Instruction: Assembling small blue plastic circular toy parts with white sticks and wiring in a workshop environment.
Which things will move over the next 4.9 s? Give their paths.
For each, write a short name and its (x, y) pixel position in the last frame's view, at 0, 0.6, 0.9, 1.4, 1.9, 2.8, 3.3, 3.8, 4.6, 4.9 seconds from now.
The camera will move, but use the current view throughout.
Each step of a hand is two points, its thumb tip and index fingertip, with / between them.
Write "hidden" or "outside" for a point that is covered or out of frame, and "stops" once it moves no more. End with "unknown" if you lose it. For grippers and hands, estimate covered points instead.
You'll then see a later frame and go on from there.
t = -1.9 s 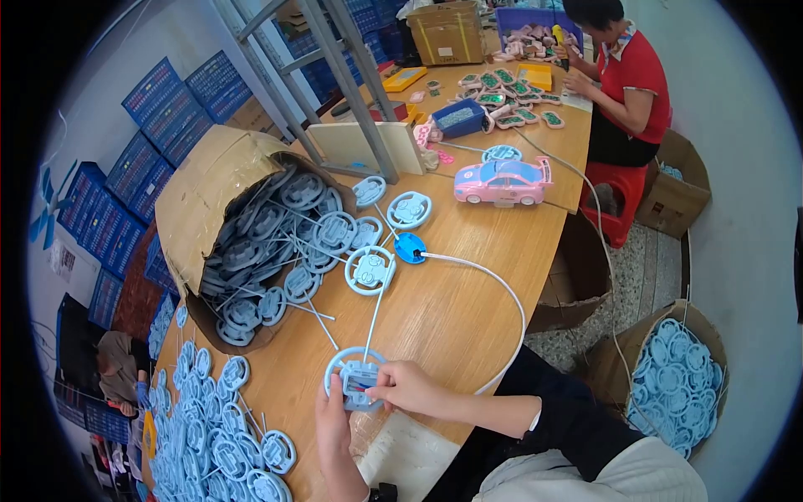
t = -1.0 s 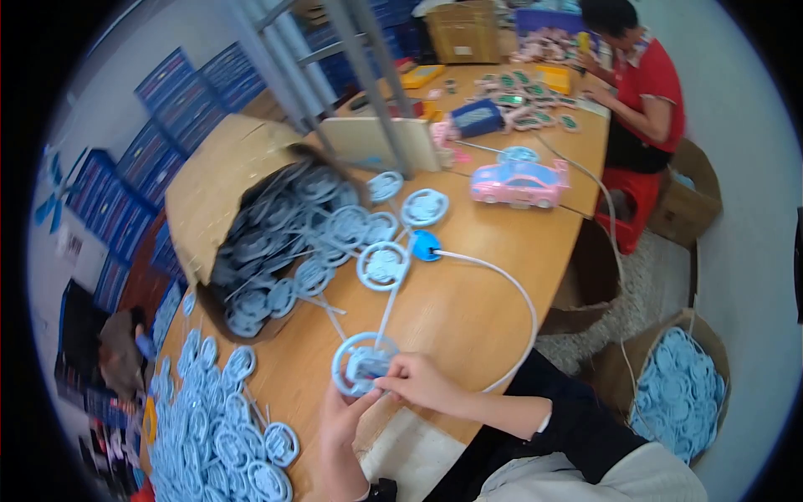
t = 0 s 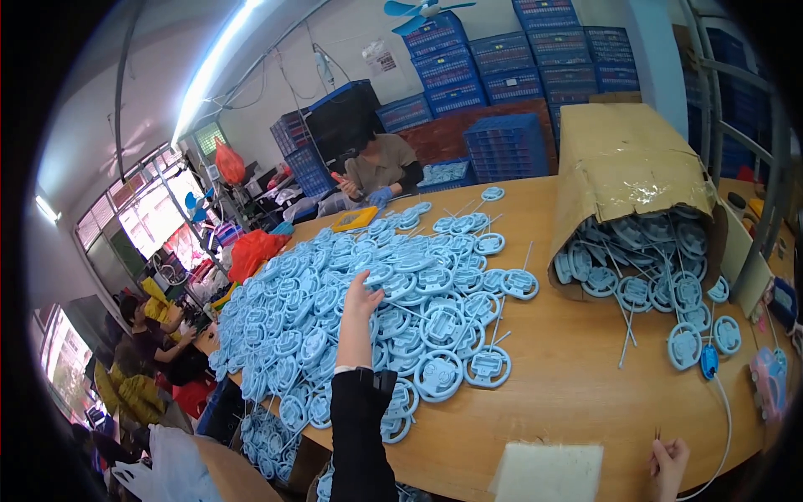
blue steering-wheel remote with antenna: (635, 294) (635, 294) (633, 295) (609, 422) (590, 446) (630, 415) (635, 412) (633, 411) (631, 406) (627, 406)
red and black test leads: (657, 438) (652, 447) (653, 455) (641, 454) (597, 452) (619, 429) (628, 423) (626, 420) (624, 414) (621, 414)
left hand: (370, 272)/(374, 278) (615, 340)/(603, 339) (624, 340)/(612, 341) (543, 415)/(540, 410) (576, 452)/(564, 430) (632, 395)/(631, 394) (640, 394)/(636, 393) (641, 393)/(637, 393) (633, 380)/(624, 388) (628, 378)/(619, 389)
right hand: (660, 442)/(667, 451) (652, 455)/(655, 460) (652, 461)/(656, 466) (642, 461)/(646, 466) (601, 460)/(605, 464) (621, 439)/(623, 448) (631, 433)/(633, 442) unknown

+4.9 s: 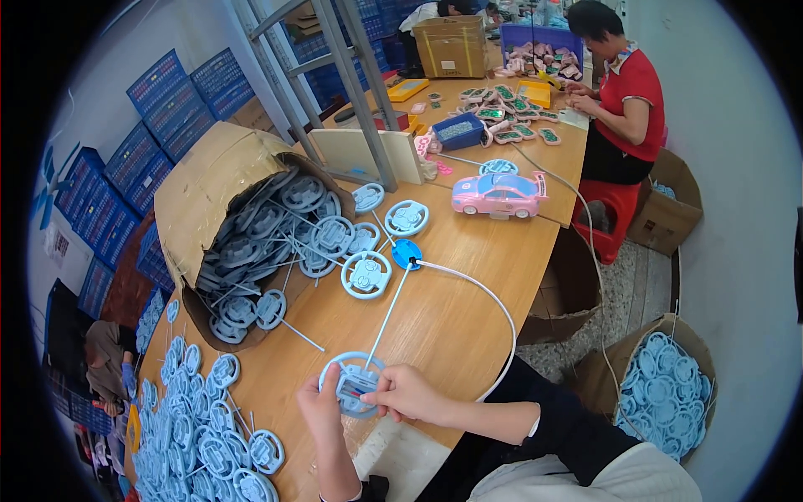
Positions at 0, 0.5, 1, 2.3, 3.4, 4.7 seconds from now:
blue steering-wheel remote with antenna: (354, 384) (351, 380) (355, 383) (319, 395) hidden hidden
blue steering-wheel remote with antenna: (270, 309) (270, 309) (270, 309) (270, 309) (270, 309) (375, 458)
red and black test leads: (358, 394) (356, 392) (357, 396) (387, 394) (412, 371) (397, 428)
left hand: (332, 365)/(340, 376) (324, 369)/(339, 370) (324, 370)/(339, 372) (289, 393)/(303, 388) (231, 411)/(237, 411) (345, 434)/(328, 422)
right hand: (364, 398)/(382, 400) (365, 394)/(383, 396) (364, 400)/(383, 400) (393, 397)/(413, 397) (420, 372)/(436, 367) (409, 426)/(421, 419)

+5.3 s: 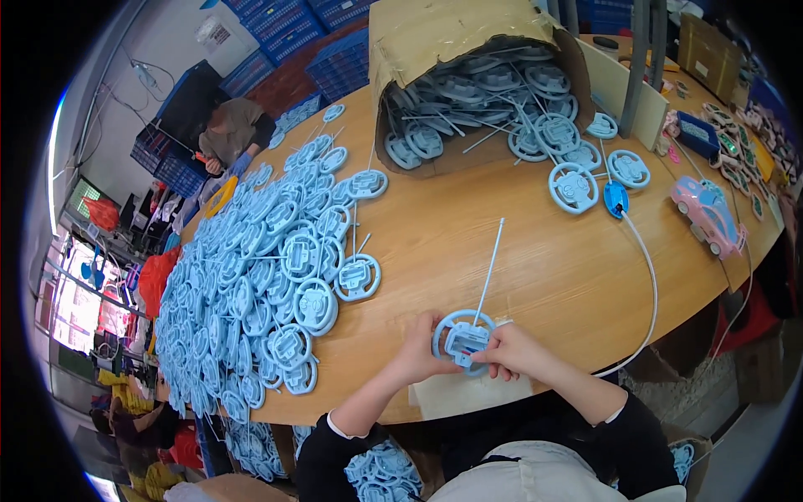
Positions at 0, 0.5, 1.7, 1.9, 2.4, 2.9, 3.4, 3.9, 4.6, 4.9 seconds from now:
blue steering-wheel remote with antenna: (465, 341) (551, 260) (563, 253) (567, 258) (564, 253) stops
red and black test leads: (472, 353) (528, 282) (542, 275) (545, 278) (542, 269) (543, 268) stops
left hand: (459, 365)/(443, 322) (502, 250)/(514, 247) (518, 240)/(527, 244) (519, 242)/(529, 247) (512, 236)/(523, 238) (516, 238)/(530, 239) stops
right hand: (477, 359)/(493, 361) (536, 296)/(550, 308) (549, 284)/(559, 299) (551, 287)/(560, 301) (546, 277)/(556, 295) (546, 277)/(557, 293) (547, 274)/(556, 291) (550, 277)/(561, 293) (549, 272)/(557, 288) (547, 271)/(558, 287)

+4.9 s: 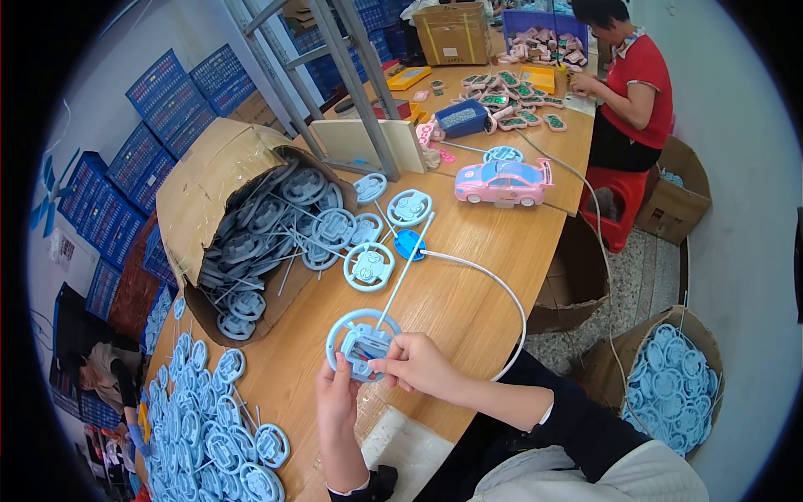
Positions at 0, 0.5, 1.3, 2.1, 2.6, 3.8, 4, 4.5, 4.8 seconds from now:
blue steering-wheel remote with antenna: (364, 345) (367, 350) (221, 424) hidden hidden hidden hidden hidden hidden
blue steering-wheel remote with antenna: (369, 266) (369, 266) (369, 266) (369, 266) (369, 266) (370, 352) (348, 388) (327, 381) (311, 381)
red and black test leads: (366, 359) (369, 363) (425, 352) (399, 330) (387, 338) (419, 330) (367, 389) (342, 387) (333, 395)
right hand: (372, 364)/(392, 367) (374, 367)/(393, 372) (428, 354)/(444, 353) (404, 332)/(417, 333) (391, 340)/(406, 339) (424, 338)/(435, 335) (374, 394)/(371, 384) (349, 392)/(353, 388) (341, 396)/(348, 398)

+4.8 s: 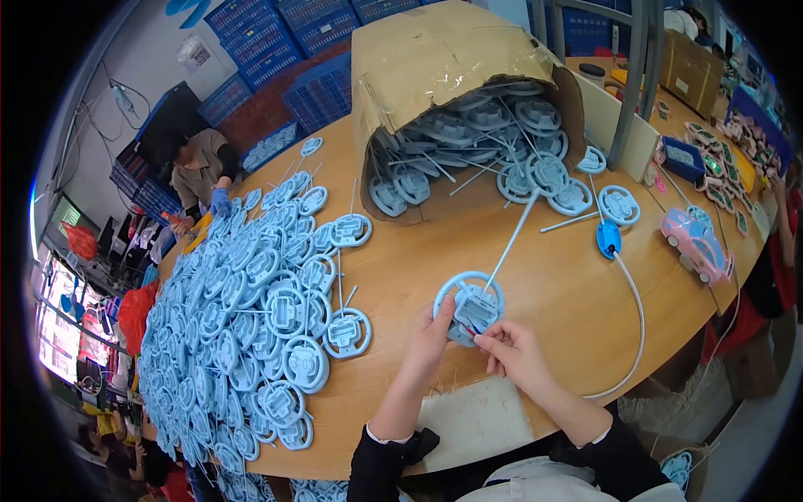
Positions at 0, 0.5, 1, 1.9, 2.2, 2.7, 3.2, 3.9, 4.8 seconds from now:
blue steering-wheel remote with antenna: (469, 309) (477, 316) (479, 319) (486, 319) (483, 316) (481, 315) (480, 313) (483, 311) (476, 316)
left hand: (449, 298)/(465, 307) (454, 301)/(465, 313) (458, 305)/(466, 315) (447, 302)/(454, 302) (445, 303)/(452, 303) (439, 298)/(450, 301) (435, 295)/(449, 301) (438, 295)/(457, 299) (432, 297)/(450, 308)
right hand: (482, 339)/(486, 344) (487, 340)/(492, 346) (489, 340)/(497, 347) (474, 335)/(482, 346) (473, 333)/(481, 343) (469, 330)/(477, 340) stops

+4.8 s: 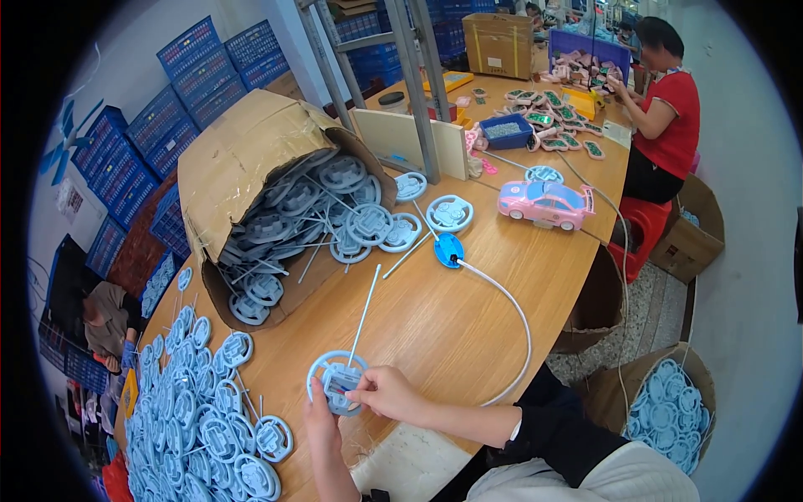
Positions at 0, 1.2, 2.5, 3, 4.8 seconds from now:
blue steering-wheel remote with antenna: (340, 383) (143, 455) hidden hidden hidden
blue steering-wheel remote with antenna: hidden hidden (263, 255) (428, 377) (384, 370)
red and black test leads: (344, 392) (431, 340) (470, 341) (455, 361) (395, 383)
left hand: (311, 379)/(333, 380) (134, 475)/(141, 462) (309, 282)/(315, 285) (338, 407)/(335, 407) (372, 347)/(368, 355)
right hand: (349, 393)/(361, 397) (433, 343)/(450, 343) (477, 346)/(485, 344) (463, 364)/(471, 362) (403, 384)/(413, 388)

